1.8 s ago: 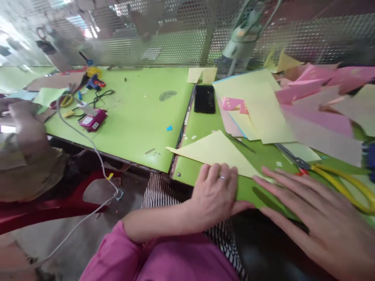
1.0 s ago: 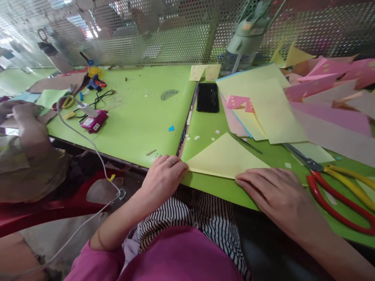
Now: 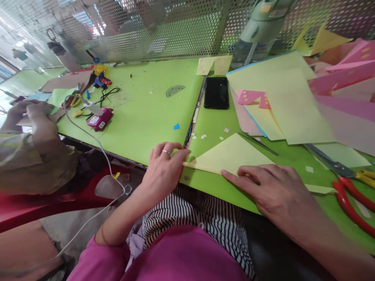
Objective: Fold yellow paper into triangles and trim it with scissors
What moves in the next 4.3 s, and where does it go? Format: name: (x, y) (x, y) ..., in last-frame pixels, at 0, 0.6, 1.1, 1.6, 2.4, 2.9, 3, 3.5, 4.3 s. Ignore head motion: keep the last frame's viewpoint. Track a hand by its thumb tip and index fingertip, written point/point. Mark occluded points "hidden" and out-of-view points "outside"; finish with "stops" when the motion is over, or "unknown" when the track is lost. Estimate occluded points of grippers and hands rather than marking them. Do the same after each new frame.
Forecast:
yellow paper triangle: (233, 155) (233, 145) (234, 145) (234, 145) (235, 156) (238, 154) (234, 155) (235, 159) (236, 162)
left hand: (182, 162)/(190, 154) (223, 204)/(215, 171) (222, 207)/(214, 171) (222, 209)/(216, 170) (203, 204)/(189, 168) (236, 220)/(223, 178) (239, 218)/(222, 176) (230, 215)/(221, 178) (197, 188)/(187, 158)
right hand: (249, 181)/(222, 173) (220, 174)/(206, 157) (214, 171)/(205, 153) (215, 175)/(207, 153) (222, 203)/(225, 170) (221, 201)/(219, 170) (220, 202)/(220, 172) (216, 215)/(227, 178) (273, 211)/(291, 176)

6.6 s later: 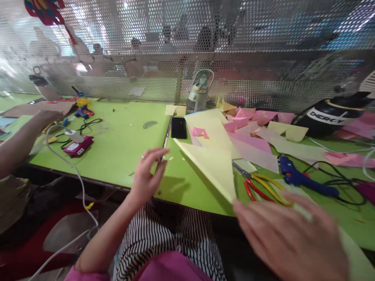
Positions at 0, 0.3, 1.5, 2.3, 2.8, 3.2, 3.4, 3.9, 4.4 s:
yellow paper triangle: (216, 165) (199, 186) (196, 196) (195, 181) (198, 182) (198, 181) (196, 176) (194, 190) (202, 196)
left hand: (166, 162)/(171, 150) (186, 211)/(195, 203) (184, 210)/(190, 207) (186, 180)/(184, 178) (186, 177)/(183, 167) (190, 180)/(184, 179) (188, 177)/(183, 180) (187, 193)/(186, 187) (195, 208)/(192, 204)
right hand: (243, 209)/(231, 203) (199, 228)/(190, 219) (207, 208)/(200, 195) (211, 192)/(214, 197) (209, 195)/(216, 191) (205, 190)/(212, 183) (199, 187)/(209, 175) (207, 194)/(209, 196) (205, 198)/(204, 203)

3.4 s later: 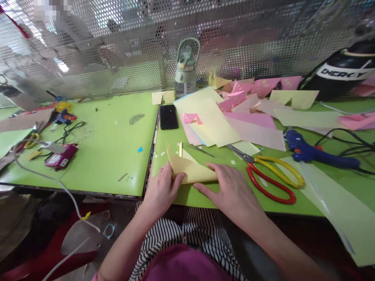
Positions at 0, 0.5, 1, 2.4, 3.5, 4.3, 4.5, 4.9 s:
yellow paper triangle: (190, 170) (188, 187) (197, 194) (187, 201) (188, 205) (179, 187) (178, 187) (179, 179)
left hand: (181, 173)/(177, 176) (181, 192)/(181, 184) (190, 210)/(188, 203) (183, 180)/(176, 195) (183, 179)/(182, 185) (154, 167)/(155, 170) (147, 173)/(147, 176) (165, 189)/(167, 191)
right hand: (195, 182)/(206, 165) (202, 190)/(206, 191) (199, 197)/(200, 201) (192, 190)/(193, 190) (191, 191)/(196, 198) (199, 191)/(206, 178) (202, 188)/(209, 177) (212, 183)/(214, 174)

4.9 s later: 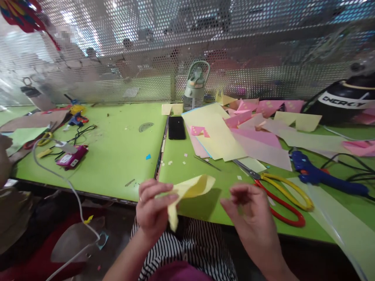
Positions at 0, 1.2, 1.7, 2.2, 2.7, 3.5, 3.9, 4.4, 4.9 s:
yellow paper triangle: (189, 190) (197, 220) (197, 220) (195, 220) (191, 207) (194, 205) (192, 206) (191, 200) (197, 195)
left hand: (174, 199)/(177, 201) (193, 191)/(195, 188) (191, 183)/(194, 186) (189, 180)/(192, 185) (178, 173)/(182, 177) (193, 185)/(190, 187) (185, 177)/(186, 183) (170, 173)/(177, 173) (200, 215)/(216, 235)
right hand: (220, 197)/(221, 188) (194, 201)/(200, 212) (194, 202)/(203, 216) (192, 204)/(204, 217) (197, 204)/(207, 218) (196, 200)/(209, 214) (196, 202)/(209, 217) (212, 206)/(201, 204) (218, 206)/(197, 197)

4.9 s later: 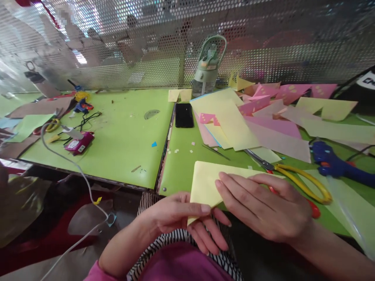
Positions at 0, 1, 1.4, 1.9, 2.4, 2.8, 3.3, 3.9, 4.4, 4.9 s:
yellow paper triangle: (208, 183) (206, 168) (206, 169) (226, 189) (235, 184) (221, 188) (216, 194) (208, 201) (214, 208) (214, 207)
left hand: (211, 203)/(226, 223) (215, 193)/(224, 200) (210, 189)/(222, 198) (219, 216)/(229, 219) (218, 223)/(221, 195) (214, 195)/(216, 195) (204, 183)/(206, 190) (203, 189)/(194, 191) (208, 193)/(197, 195) (208, 193)/(197, 194)
right hand: (231, 196)/(208, 185) (218, 169)/(222, 185) (220, 170)/(225, 186) (247, 185)/(237, 190) (252, 171)/(242, 175) (230, 180)/(225, 188) (224, 183)/(224, 195) (208, 192)/(207, 200) (217, 183)/(234, 206) (217, 183)/(233, 205)

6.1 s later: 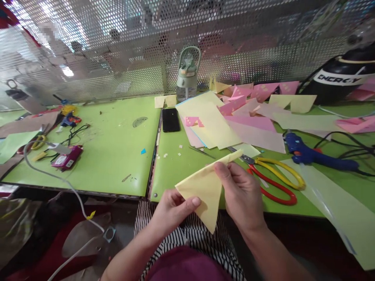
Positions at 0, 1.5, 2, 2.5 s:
yellow paper triangle: (205, 190) (182, 163) (175, 163) (179, 189)
right hand: (215, 162)/(218, 181) (187, 189)/(186, 186) (191, 192)/(196, 201) (198, 196)/(195, 184)

